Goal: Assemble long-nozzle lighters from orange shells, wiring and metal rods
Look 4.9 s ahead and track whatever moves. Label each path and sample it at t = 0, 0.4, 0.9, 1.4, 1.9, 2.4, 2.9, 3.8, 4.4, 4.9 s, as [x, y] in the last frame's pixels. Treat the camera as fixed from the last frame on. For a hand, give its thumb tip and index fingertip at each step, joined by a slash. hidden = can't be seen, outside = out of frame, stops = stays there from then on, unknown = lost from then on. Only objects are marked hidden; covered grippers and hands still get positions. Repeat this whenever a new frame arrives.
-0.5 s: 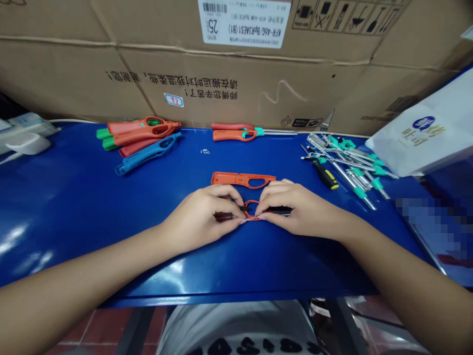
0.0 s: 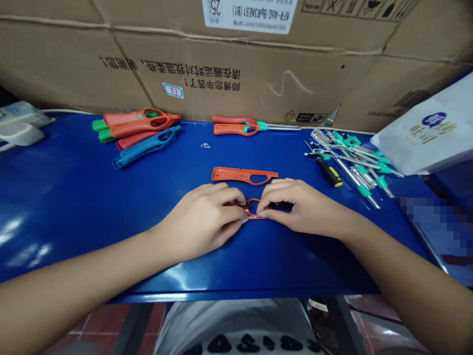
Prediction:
right hand: [261, 213]/[261, 219] [258, 215]/[258, 220] [259, 216]/[258, 223] [262, 216]/[259, 223] [264, 218]/[258, 223] [265, 217]/[261, 222] [263, 213]/[260, 220] [258, 217]/[258, 221] [258, 217]/[259, 221] [259, 200]/[263, 207]

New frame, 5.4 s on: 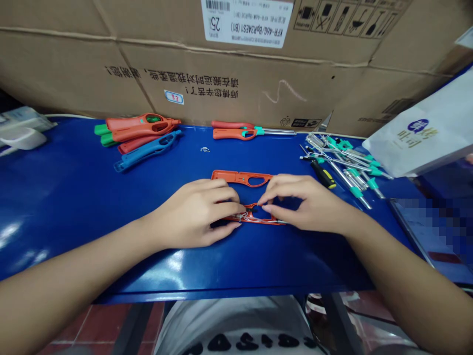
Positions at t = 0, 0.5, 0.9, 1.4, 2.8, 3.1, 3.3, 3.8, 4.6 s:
left hand: [237, 220]/[244, 215] [235, 217]/[240, 217] [245, 221]/[251, 220] [248, 221]/[247, 224] [250, 223]/[251, 225] [251, 222]/[252, 225] [251, 221]/[252, 224] [250, 223]/[255, 226] [251, 223]/[255, 226]
right hand: [266, 206]/[260, 207] [254, 218]/[253, 220] [256, 217]/[254, 220] [256, 218]/[254, 221] [260, 221]/[261, 223] stops

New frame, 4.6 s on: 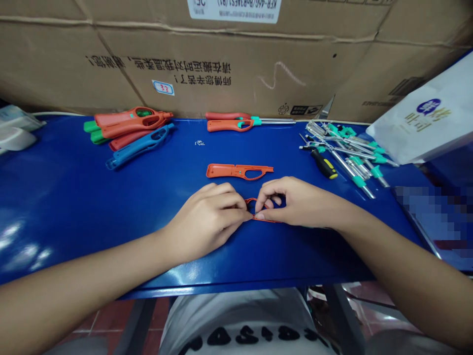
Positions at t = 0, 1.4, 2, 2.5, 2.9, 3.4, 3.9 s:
left hand: [248, 217]/[252, 220] [231, 207]/[244, 203] [238, 200]/[244, 193] [224, 195]/[242, 192] [221, 198]/[244, 195] [234, 216]/[249, 194] [230, 214]/[251, 196]
right hand: [259, 216]/[258, 217] [262, 216]/[263, 214] [261, 215]/[263, 213] [268, 211]/[270, 208] [267, 212]/[269, 209] [306, 148]/[306, 155] [322, 148]/[325, 143]

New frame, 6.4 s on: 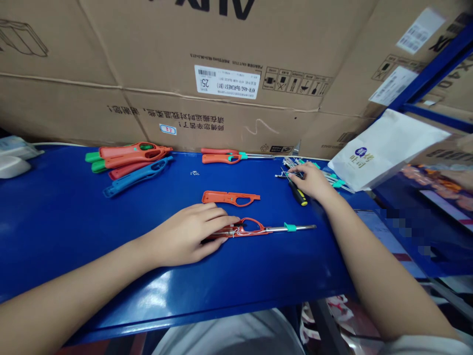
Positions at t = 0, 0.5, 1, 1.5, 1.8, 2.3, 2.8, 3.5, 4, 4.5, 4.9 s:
small teal plastic trigger: hidden hidden [298, 180] [298, 180] [299, 178] [297, 175] [270, 182] [245, 220] [235, 217] [245, 222] [245, 224]
left hand: [223, 238]/[241, 224] [222, 238]/[241, 225] [223, 237]/[241, 224] [223, 237]/[241, 225] [223, 237]/[241, 224] [223, 237]/[240, 224] [219, 241]/[238, 220] [236, 222]/[235, 231] [233, 221]/[230, 226] [226, 235]/[231, 222] [228, 233]/[235, 226]
right hand: [290, 175]/[288, 174] [293, 180]/[295, 180] [299, 182]/[295, 181] [299, 183]/[298, 175] [301, 181]/[299, 177] [296, 177]/[296, 177] [265, 189]/[266, 180] [243, 225]/[239, 227] [246, 224]/[243, 226] [258, 224]/[258, 228] [258, 226]/[259, 232]

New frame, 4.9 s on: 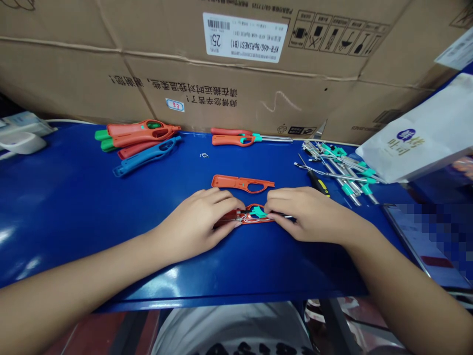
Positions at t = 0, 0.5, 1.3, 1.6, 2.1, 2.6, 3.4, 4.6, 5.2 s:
left hand: [238, 221]/[246, 214] [240, 220]/[248, 214] [237, 220]/[246, 212] [238, 219]/[249, 221] [239, 221]/[251, 221] [237, 221]/[239, 215] [227, 209]/[235, 214] [237, 218]/[251, 212] [233, 213]/[243, 210]
right hand: [271, 216]/[272, 222] [265, 216]/[268, 222] [265, 217]/[266, 223] [265, 215]/[266, 222] [258, 214]/[263, 220] [258, 214]/[262, 216] [261, 208]/[265, 213] [279, 188]/[290, 194] [276, 191]/[264, 186]

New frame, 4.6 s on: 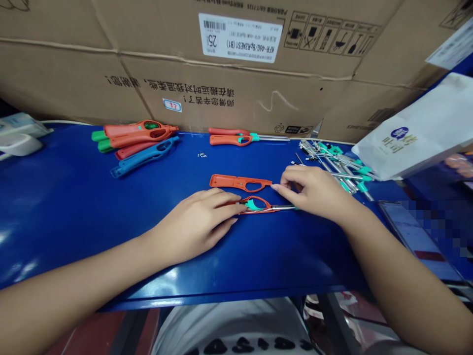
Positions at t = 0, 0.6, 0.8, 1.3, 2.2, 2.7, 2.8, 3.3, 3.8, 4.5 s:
orange lighter cover half-shell: [240, 183] [241, 183] [249, 185] [245, 189] [240, 206] [239, 206] [239, 205] [239, 206] [239, 206] [242, 200]
left hand: [235, 217]/[249, 210] [231, 211]/[241, 208] [230, 207]/[236, 201] [228, 199]/[240, 183] [222, 215]/[224, 206] [221, 214]/[222, 207] [221, 214]/[222, 207] [221, 216]/[223, 208] [225, 215]/[222, 209] [231, 207]/[229, 201]
right hand: [276, 186]/[287, 192] [273, 189]/[261, 185] [270, 194]/[269, 194] [272, 186]/[269, 183] [256, 215]/[246, 201] [256, 215]/[248, 201] [256, 215]/[249, 200] [257, 216]/[251, 203] [253, 215]/[247, 203] [256, 209]/[248, 207]

